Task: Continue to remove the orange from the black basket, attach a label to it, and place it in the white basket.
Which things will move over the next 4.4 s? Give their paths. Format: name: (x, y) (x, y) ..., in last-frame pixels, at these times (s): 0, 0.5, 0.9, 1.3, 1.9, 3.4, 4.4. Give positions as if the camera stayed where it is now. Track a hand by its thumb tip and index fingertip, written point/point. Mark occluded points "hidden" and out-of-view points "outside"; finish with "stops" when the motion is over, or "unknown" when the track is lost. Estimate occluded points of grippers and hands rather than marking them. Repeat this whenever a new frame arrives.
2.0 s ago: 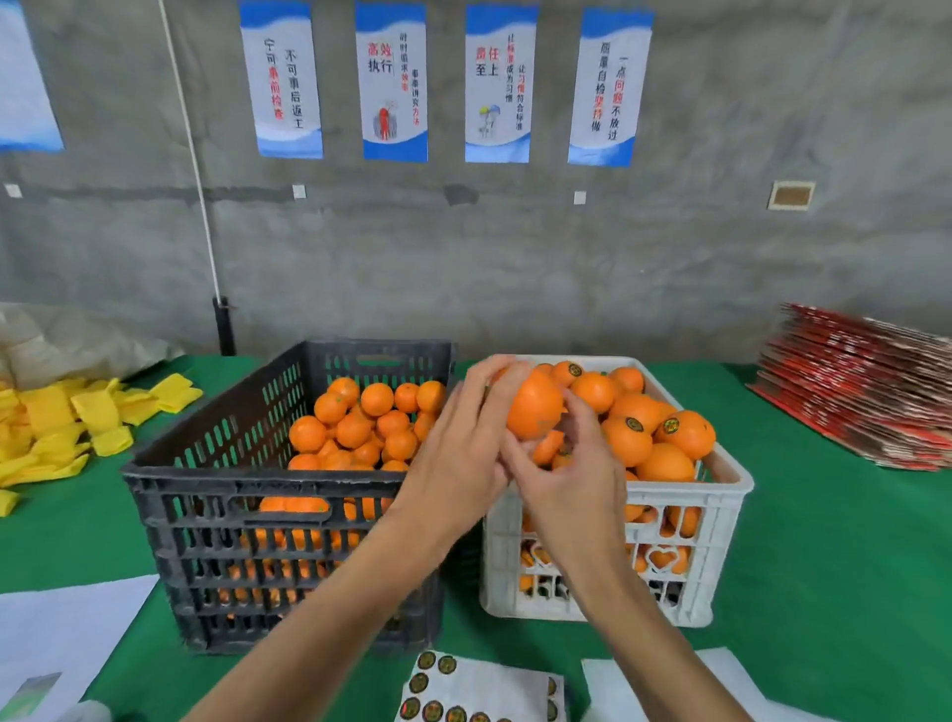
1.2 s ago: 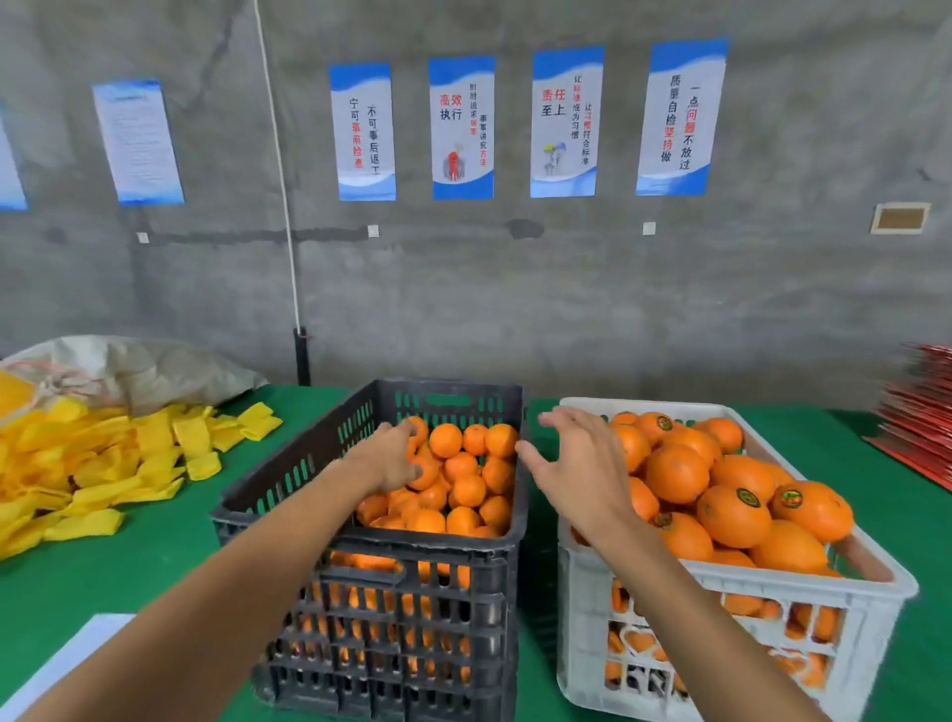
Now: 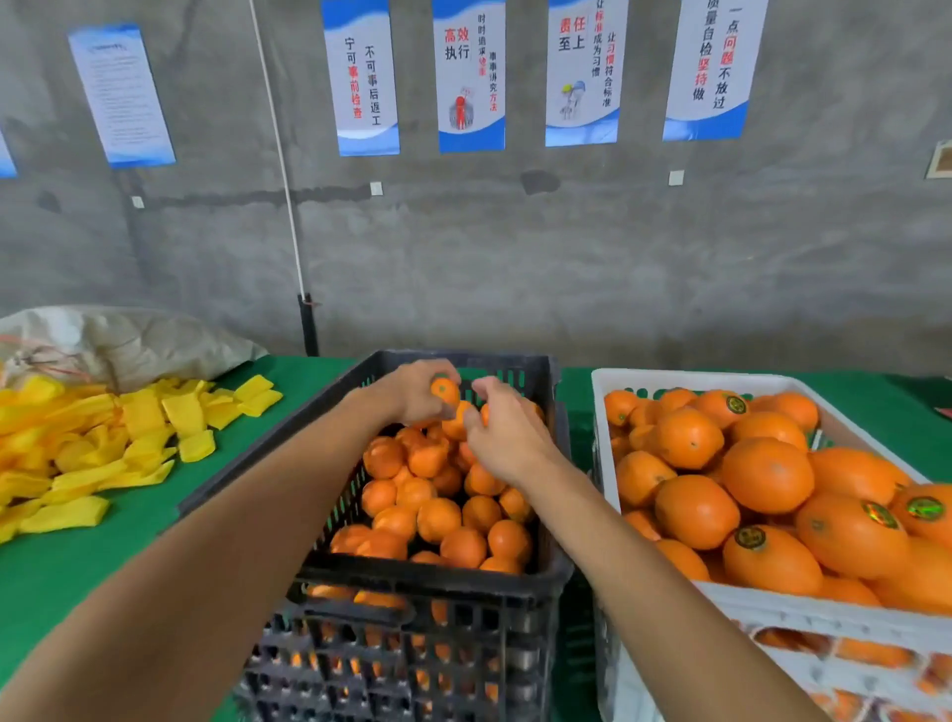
orange: (445, 392) (545, 519) outside outside outside (658, 414) hidden
left hand: (443, 414)/(454, 386) (578, 535)/(576, 489) outside outside outside (515, 391)/(488, 377) (395, 462)/(391, 428)
right hand: (467, 409)/(472, 382) (598, 544)/(550, 501) outside outside outside (633, 406)/(647, 370) (452, 427)/(454, 417)

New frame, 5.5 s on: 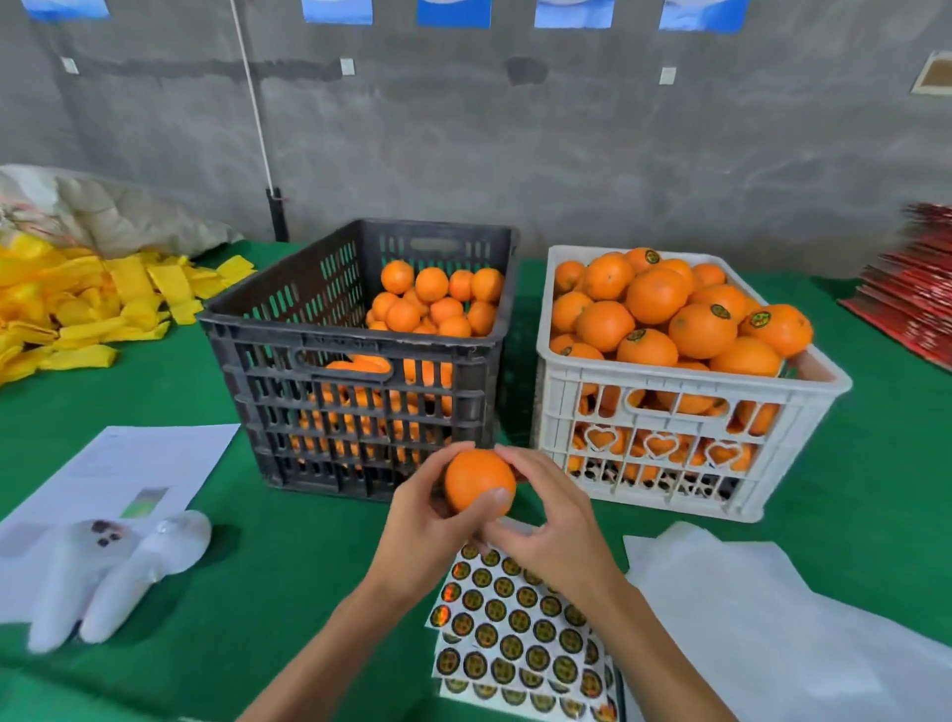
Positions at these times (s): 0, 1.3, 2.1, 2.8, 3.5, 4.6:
orange: (479, 482) (450, 535) (451, 533) (452, 533) (448, 532) (650, 288)
left hand: (503, 493)/(479, 445) (462, 521)/(442, 507) (465, 521)/(447, 509) (463, 520)/(443, 506) (462, 518)/(446, 509) (614, 242)/(617, 266)
right hand: (474, 519)/(492, 445) (483, 541)/(488, 526) (506, 523)/(503, 540) (482, 547)/(479, 525) (476, 513)/(474, 518) (639, 296)/(676, 239)

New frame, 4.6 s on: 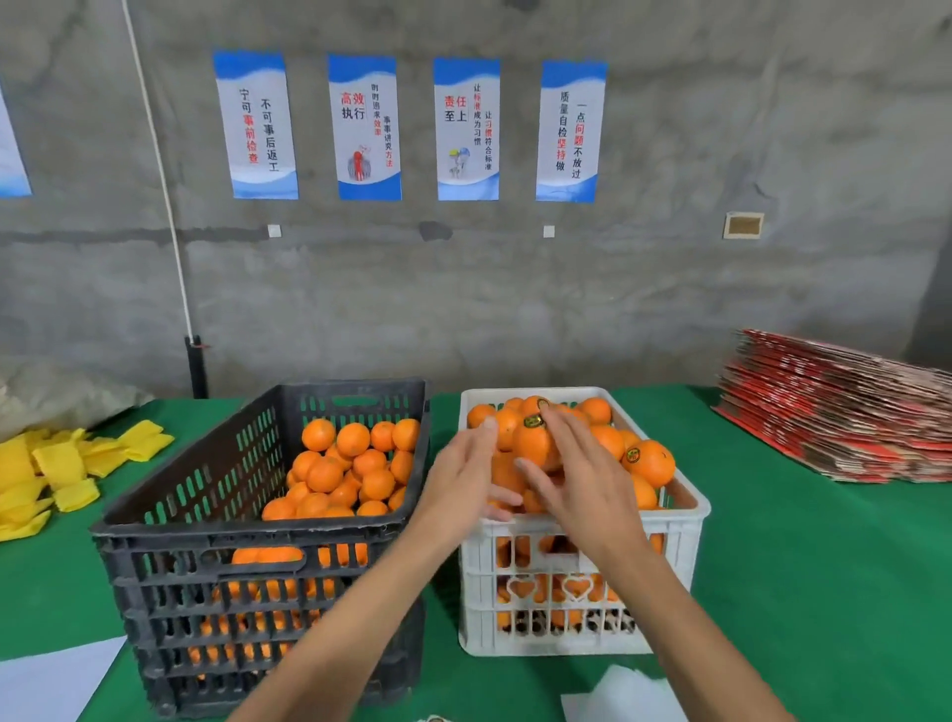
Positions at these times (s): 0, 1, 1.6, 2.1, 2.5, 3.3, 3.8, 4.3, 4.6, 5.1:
orange: (537, 442) (683, 476) stops
orange: hidden (356, 429) (359, 422) (401, 467) (406, 676) (389, 721) (390, 720) outside (386, 717) outside
left hand: (494, 419)/(503, 433) (357, 443)/(360, 414) (354, 437)/(370, 417) (430, 496)/(402, 424) (437, 702)/(411, 630) (392, 715)/(382, 688) (397, 718)/(383, 683) outside/(387, 688) outside/(375, 682) outside/(384, 688)
right hand: (524, 458)/(545, 406) (359, 408)/(368, 388) (375, 396)/(383, 377) (396, 475)/(418, 426) (437, 653)/(430, 644) outside outside outside outside/(432, 719) outside

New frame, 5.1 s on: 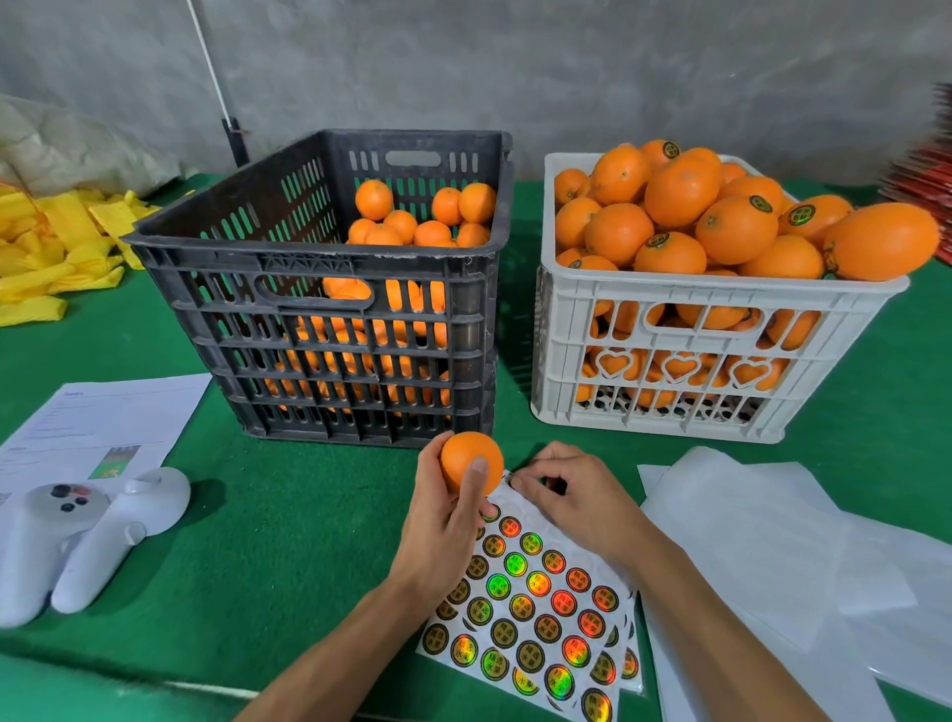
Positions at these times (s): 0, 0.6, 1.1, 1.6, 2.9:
orange: (472, 463) (472, 463) (477, 463) (465, 442) (643, 147)
round sticker: (509, 476) (509, 475) (527, 437) hidden hidden
left hand: (477, 464)/(461, 435) (479, 464)/(461, 434) (481, 463)/(463, 431) (471, 444)/(457, 409) (665, 119)/(650, 113)
right hand: (511, 482)/(507, 477) (511, 475)/(514, 474) (537, 427)/(535, 445) (466, 489)/(483, 414) (697, 124)/(704, 123)

